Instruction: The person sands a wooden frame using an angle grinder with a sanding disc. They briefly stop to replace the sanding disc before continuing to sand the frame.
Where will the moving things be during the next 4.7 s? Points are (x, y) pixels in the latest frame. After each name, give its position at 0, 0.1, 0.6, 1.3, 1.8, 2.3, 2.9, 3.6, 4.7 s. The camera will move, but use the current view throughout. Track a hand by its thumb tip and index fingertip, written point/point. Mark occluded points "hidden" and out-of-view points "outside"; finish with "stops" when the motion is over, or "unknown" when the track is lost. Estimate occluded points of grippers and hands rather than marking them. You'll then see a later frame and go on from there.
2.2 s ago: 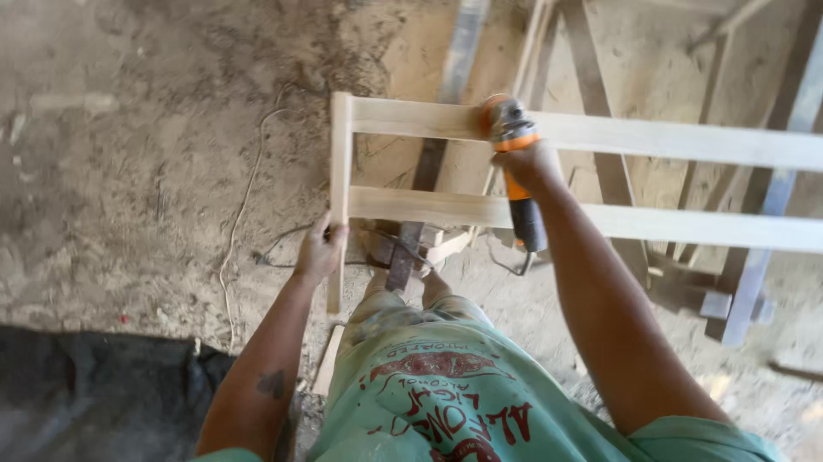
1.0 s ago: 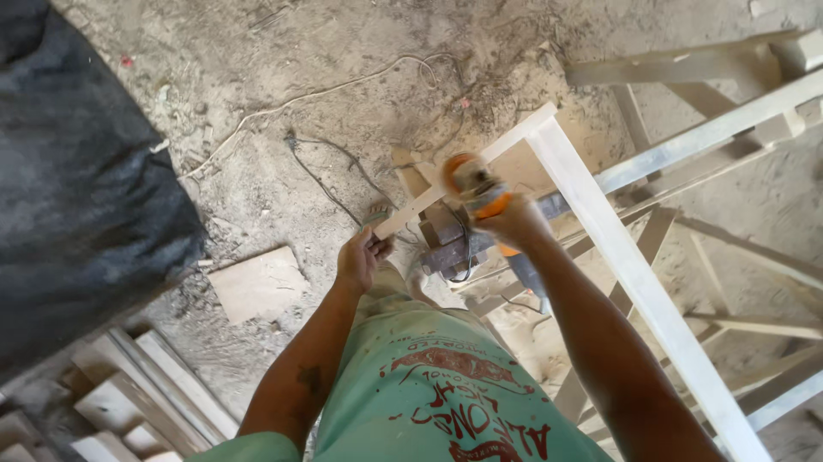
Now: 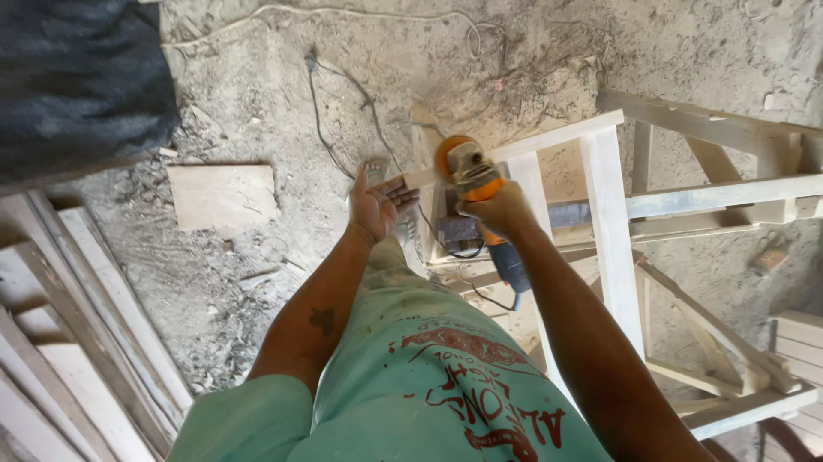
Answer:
orange angle grinder: (484, 209) (467, 212) (527, 205) (492, 208) (635, 176) (527, 204) (637, 173) (467, 208) outside
pale two-rail wooden frame: (579, 263) (581, 258) (585, 266) (582, 264) (575, 289) (577, 279) (565, 287) (570, 264) (563, 349)
left hand: (358, 167)/(408, 178) (356, 169)/(408, 179) (360, 169)/(411, 178) (400, 173)/(404, 175) (409, 183)/(406, 183) (395, 178)/(400, 183) (382, 173)/(393, 180) (360, 165)/(400, 176) (559, 163)/(589, 124)
right hand: (464, 210)/(472, 201) (445, 215)/(456, 204) (502, 200)/(515, 191) (472, 215)/(483, 203) (618, 153)/(629, 148) (501, 203)/(514, 189) (618, 147)/(623, 142) (450, 218)/(461, 206) outside

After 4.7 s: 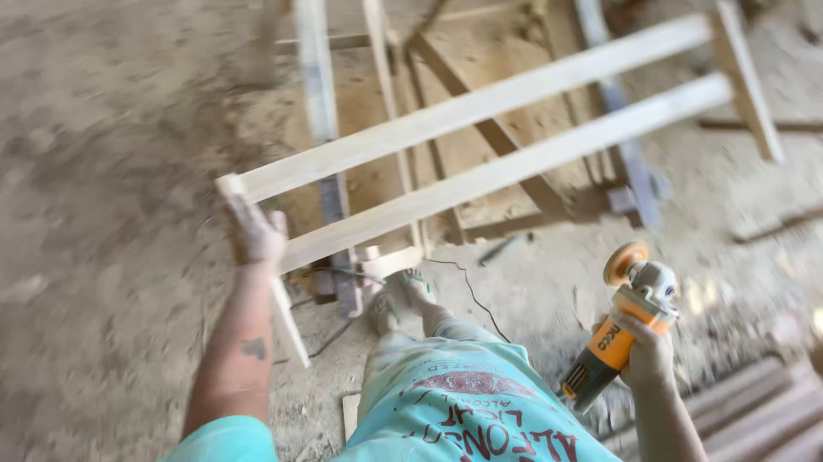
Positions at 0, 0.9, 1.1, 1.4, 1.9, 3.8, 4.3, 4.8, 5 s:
orange angle grinder: (620, 331) outside outside outside outside (812, 140) (822, 160) (803, 68) (818, 21)
pale two-rail wooden frame: (495, 139) (454, 144) (454, 144) (492, 131) (500, 156) (605, 132) (609, 132) (616, 145) (603, 151)
left hand: (279, 212)/(238, 192) (488, 270)/(467, 256) (610, 217)/(610, 202) (712, 111)/(703, 82) (702, 104)/(686, 118) (668, 112)/(650, 125) (668, 115)/(654, 128) (680, 108)/(670, 123) (683, 109)/(674, 123)
right hand: (621, 314)/(622, 300) outside outside outside outside outside/(817, 138) outside/(817, 155) (809, 86)/(791, 67) (806, 36)/(782, 17)

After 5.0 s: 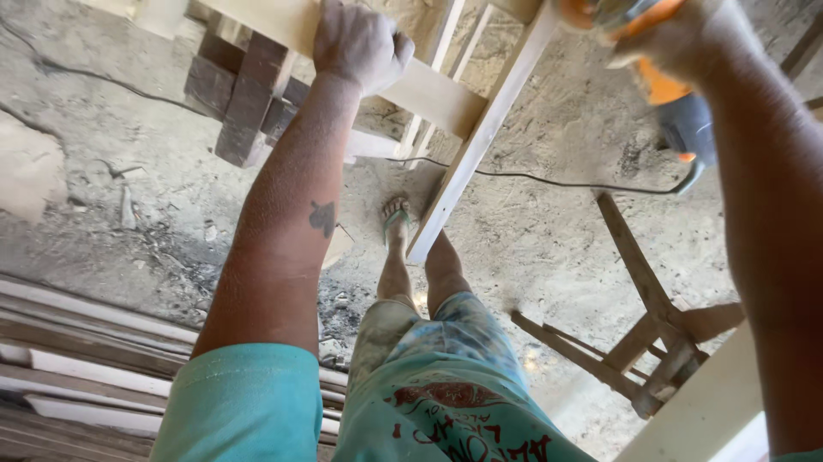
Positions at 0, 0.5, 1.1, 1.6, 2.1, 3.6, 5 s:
orange angle grinder: (651, 58) (546, 234) (446, 272) (486, 193) (450, 285) (513, 151) (517, 139)
pale two-rail wooden frame: (418, 83) outside (316, 10) (290, 8) outside outside outside
left hand: (405, 36)/(381, 49) (436, 33)/(413, 54) (462, 62)/(437, 80) (452, 61)/(427, 75) (460, 38)/(439, 57) (450, 78)/(433, 89) (444, 94)/(429, 101)
right hand: (610, 66)/(627, 2) (550, 235)/(542, 202) (438, 282)/(433, 255) (482, 197)/(481, 171) (444, 298)/(439, 266) (500, 159)/(509, 123) (506, 147)/(515, 113)

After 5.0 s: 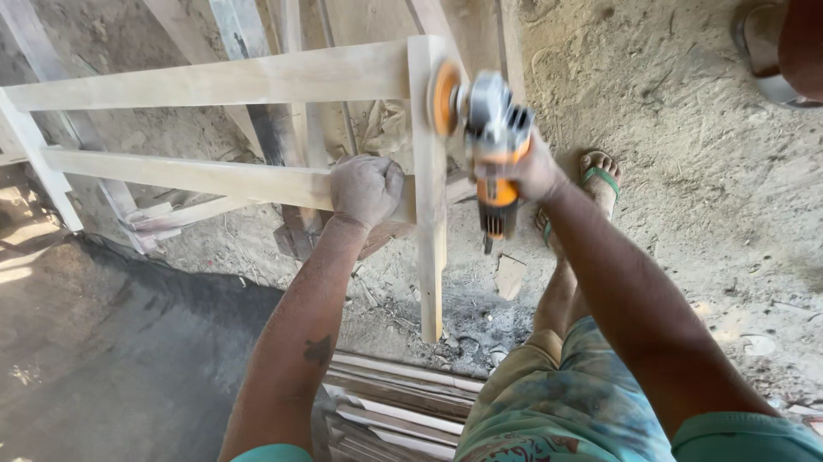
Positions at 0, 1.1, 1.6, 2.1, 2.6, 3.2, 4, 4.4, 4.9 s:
orange angle grinder: (494, 157) (474, 227) (589, 91) (638, 220) (564, 351) outside (57, 310) (10, 249) outside
pale two-rail wooden frame: (219, 128) (293, 146) (303, 192) (231, 182) (185, 189) outside stops
left hand: (397, 166)/(393, 178) (365, 159)/(368, 171) (357, 204)/(353, 217) (334, 204)/(292, 197) (420, 356)/(417, 332) (289, 406)/(296, 394) (165, 335)/(166, 328) (137, 276)/(144, 268) outside
right hand: (482, 175)/(476, 134) (503, 267)/(518, 223) (535, 98)/(547, 52) (621, 196)/(594, 179) (578, 354)/(543, 291) outside/(243, 460) (38, 308)/(51, 291) outside/(15, 242) outside

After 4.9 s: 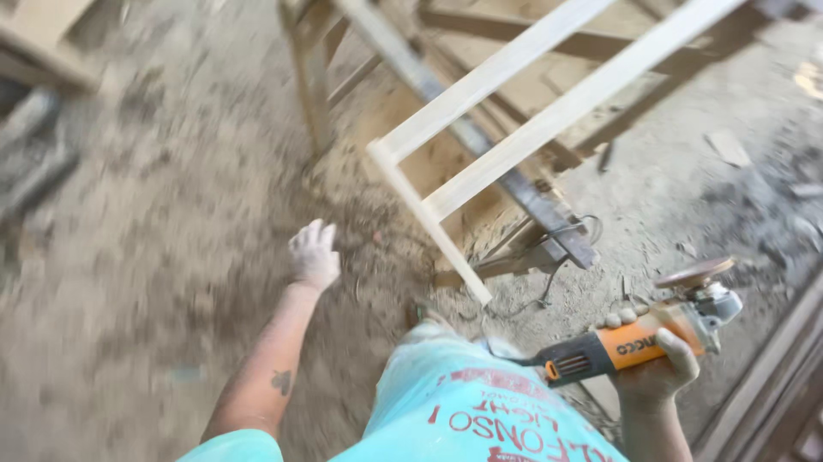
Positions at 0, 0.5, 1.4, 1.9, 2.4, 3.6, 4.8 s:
orange angle grinder: (643, 340) outside (376, 220) (397, 233) (417, 255) (385, 218) (382, 211)
pale two-rail wooden frame: (540, 90) (599, 83) (568, 156) (546, 153) (588, 165) (581, 170) (578, 174)
left hand: (335, 256)/(331, 229) (431, 213)/(429, 207) (492, 231)/(535, 211) (492, 237)/(535, 217) (470, 239)/(528, 235) (464, 228)/(522, 233) (464, 208)/(516, 226)
right hand: (664, 339)/(642, 321) outside (376, 225)/(387, 219) (392, 231)/(406, 229) (423, 258)/(437, 257) (400, 224)/(409, 223) (382, 206)/(398, 208)

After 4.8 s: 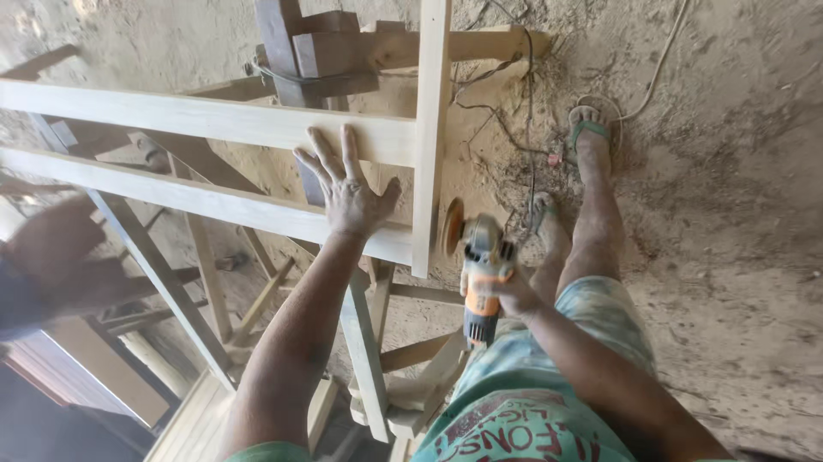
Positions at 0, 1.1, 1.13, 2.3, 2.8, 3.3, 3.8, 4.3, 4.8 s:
orange angle grinder: (482, 276) outside outside outside outside (733, 33) outside outside outside
pale two-rail wooden frame: (212, 160) (182, 147) (177, 148) (299, 182) (247, 187) (177, 199) (239, 209) (244, 198) (247, 192)
left hand: (396, 186)/(341, 125) (381, 188)/(345, 127) (380, 187)/(346, 127) (348, 195)/(313, 158) (435, 210)/(395, 178) (428, 271)/(407, 260) (464, 123)/(451, 116) (475, 127)/(456, 124) (469, 126)/(451, 118)
right hand: (474, 286)/(464, 258) outside outside outside (800, 71)/(804, 43) outside/(643, 12) outside outside outside/(560, 4)

